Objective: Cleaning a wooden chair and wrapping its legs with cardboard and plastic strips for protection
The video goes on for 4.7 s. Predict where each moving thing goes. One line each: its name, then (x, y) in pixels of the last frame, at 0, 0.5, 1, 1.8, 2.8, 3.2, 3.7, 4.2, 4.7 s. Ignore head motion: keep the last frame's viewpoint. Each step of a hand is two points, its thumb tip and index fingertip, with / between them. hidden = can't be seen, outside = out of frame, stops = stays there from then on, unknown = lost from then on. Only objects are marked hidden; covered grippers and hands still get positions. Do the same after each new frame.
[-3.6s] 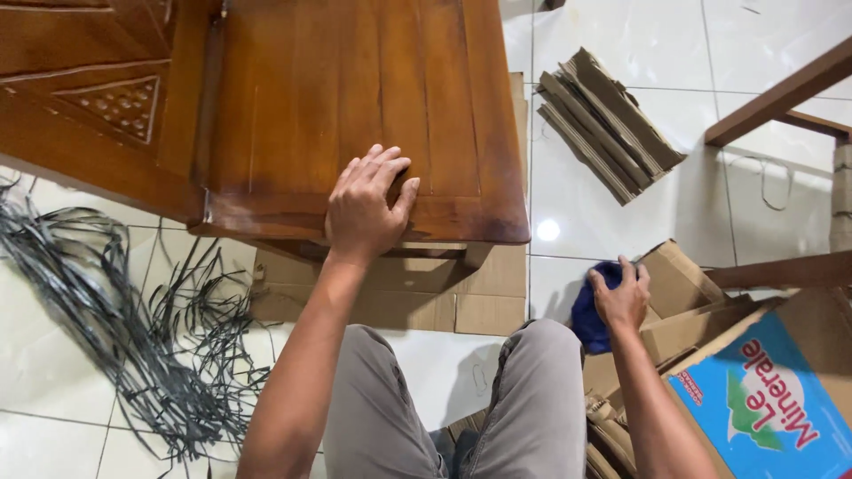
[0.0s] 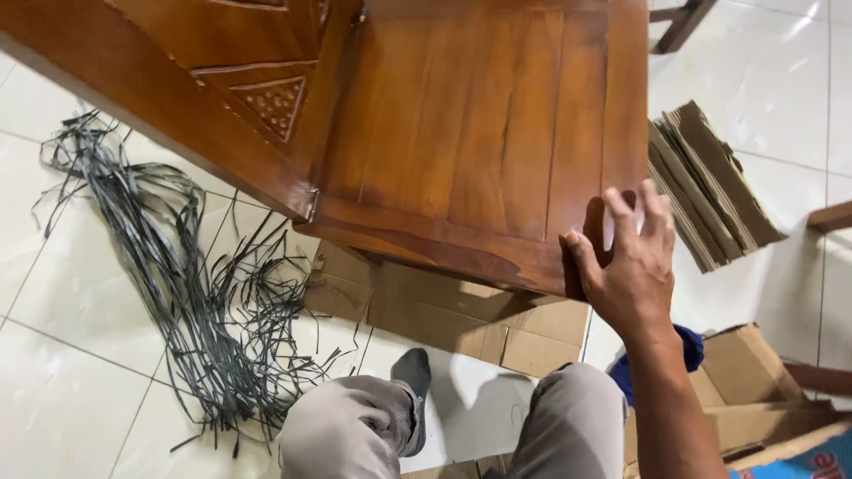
carved wooden chair: (459, 126) (462, 134) (456, 147) (482, 146) (439, 121) (449, 137) (456, 138) (458, 146) (452, 131)
right hand: (569, 237)/(606, 194) (585, 244)/(640, 209) (573, 265)/(627, 237) (605, 271)/(659, 248) (637, 182)/(638, 178) (636, 219)/(639, 206) (647, 235)/(653, 214) (668, 272)/(676, 242) (627, 327)/(676, 288)

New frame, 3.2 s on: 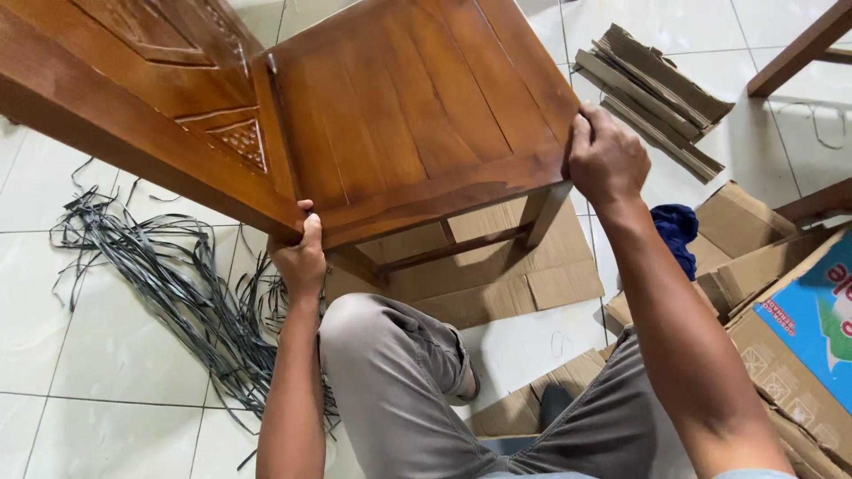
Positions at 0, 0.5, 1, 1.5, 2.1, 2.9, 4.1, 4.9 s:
folded cardboard strip: hidden hidden hidden hidden (803, 398) (762, 407) (689, 285) (624, 260)
left hand: (315, 220)/(310, 204) (322, 232)/(312, 217) (360, 287)/(315, 267) (570, 267)/(570, 240) (640, 270)/(651, 257) (665, 308)/(676, 299) (590, 265)/(606, 233) (589, 248)/(586, 217)
right hand: (575, 119)/(575, 109) (588, 128)/(587, 110) (612, 148)/(612, 123) (598, 208)/(626, 161) (662, 302)/(660, 278) (705, 378)/(698, 368) (694, 322)/(677, 296) (641, 243)/(612, 200)

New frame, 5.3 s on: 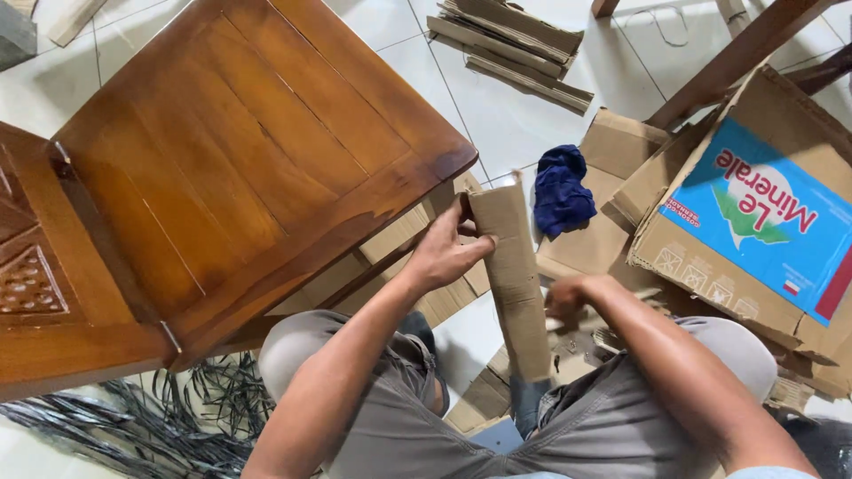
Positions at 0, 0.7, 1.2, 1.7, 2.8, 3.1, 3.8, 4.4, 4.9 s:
folded cardboard strip: (513, 279) (505, 230) (487, 196) (474, 195) (459, 216) (465, 214) (461, 218) (457, 215) (454, 212)
left hand: (489, 243)/(488, 214) (502, 236)/(482, 215) (496, 222)/(479, 233) (470, 221)/(471, 210) (437, 232)/(421, 221) (433, 230)/(422, 214) (447, 229)/(439, 233) (455, 218)/(449, 216) (462, 207)/(424, 195)
right hand: (566, 329)/(560, 321) (515, 259)/(501, 208) (485, 225)/(486, 181) (465, 212)/(472, 156) (477, 202)/(472, 183) (468, 216)/(474, 182) (459, 215)/(464, 191) (463, 208)/(457, 189) (469, 216)/(467, 189)

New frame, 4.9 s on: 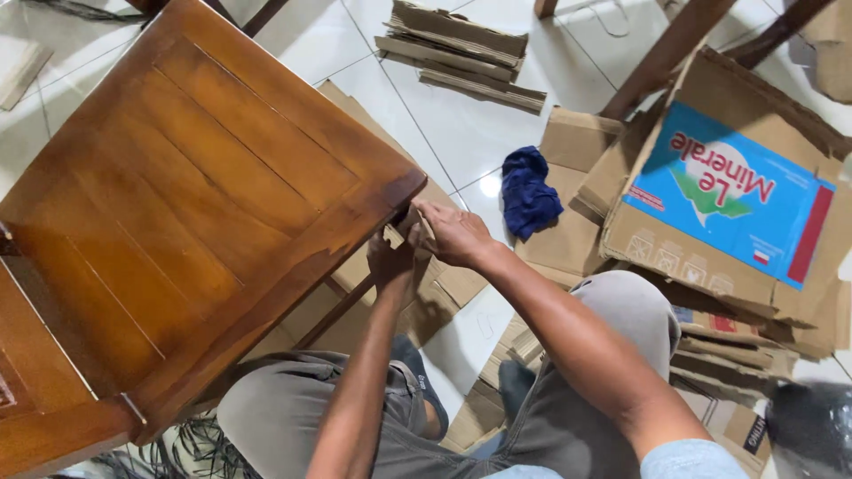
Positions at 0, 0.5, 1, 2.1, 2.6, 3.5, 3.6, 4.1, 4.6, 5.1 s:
folded cardboard strip: (410, 237) (420, 232) (448, 227) stops
left hand: (422, 227)/(384, 219) (431, 250)/(397, 246) (549, 298)/(536, 288) (616, 377)/(610, 371) (619, 376)/(617, 371) (625, 358)/(627, 356) (624, 355)/(628, 355) (620, 346)/(621, 342) (561, 312)/(564, 304) (496, 282)/(496, 280)
right hand: (427, 238)/(422, 211) (453, 240)/(457, 212) (567, 292)/(583, 266) outside outside outside outside (722, 265)/(717, 261) (632, 246)/(630, 245) (526, 232)/(521, 231)

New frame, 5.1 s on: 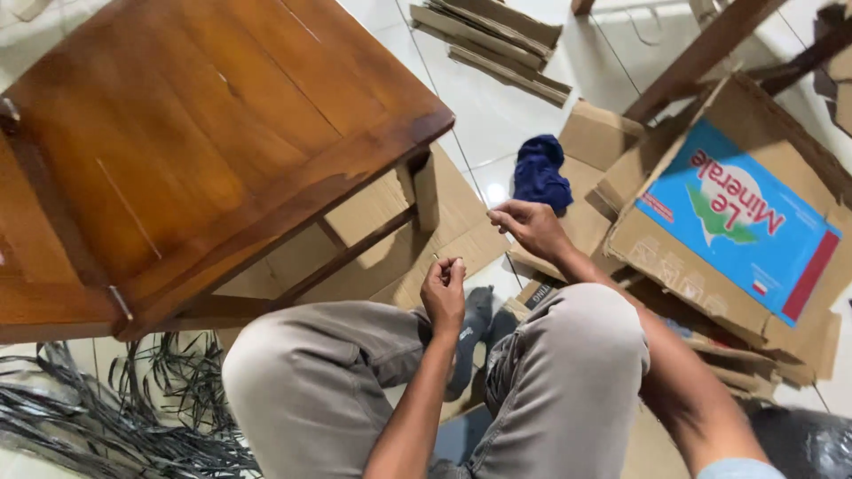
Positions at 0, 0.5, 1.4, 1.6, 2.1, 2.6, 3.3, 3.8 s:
carved wooden chair: (206, 140) (206, 140) (238, 134) (219, 131) (232, 146) (246, 170) (208, 167) (208, 167)
folded cardboard strip: (423, 190) (423, 190) (395, 220) (392, 233) (395, 260) (387, 260) (401, 254) (401, 254)
left hand: (458, 262)/(458, 261) (341, 265)/(329, 267) (234, 292)/(191, 322) (218, 286)/(157, 311) (219, 287)/(170, 298) (331, 324)/(320, 318) (277, 394)/(261, 395) (263, 382)/(250, 386)
right hand: (493, 214)/(489, 213) (440, 190)/(432, 148) (399, 214)/(396, 202) (379, 230)/(381, 207) (374, 257)/(388, 231) (375, 260)/(392, 226) (388, 295)/(428, 262) (397, 327)/(417, 300)

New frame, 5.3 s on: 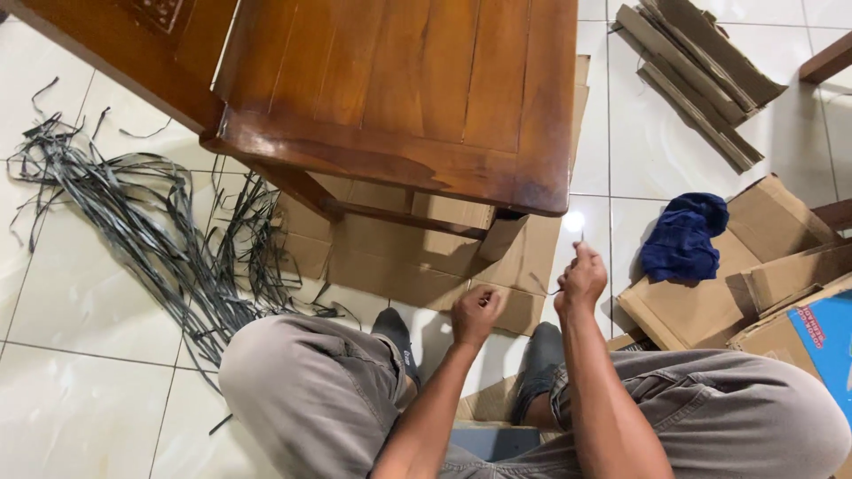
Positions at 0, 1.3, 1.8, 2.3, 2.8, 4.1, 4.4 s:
folded cardboard strip: (501, 237) (501, 231) (500, 231) (506, 230) (508, 227) stops
thin black plastic strip: (549, 289) (541, 258) (541, 263) (506, 227) (510, 227) (513, 238) (508, 240)
left hand: (499, 293)/(496, 290) (492, 217)/(488, 189) (486, 198)/(478, 210) (493, 218)/(492, 223) (500, 222)/(495, 227) (512, 241)/(509, 244) (514, 238)/(511, 241)
right hand: (579, 241)/(575, 245) (511, 219)/(525, 215) (502, 216)/(526, 217) (517, 219)/(541, 235) (520, 216)/(540, 236) (528, 239)/(524, 224) (516, 248)/(511, 243)

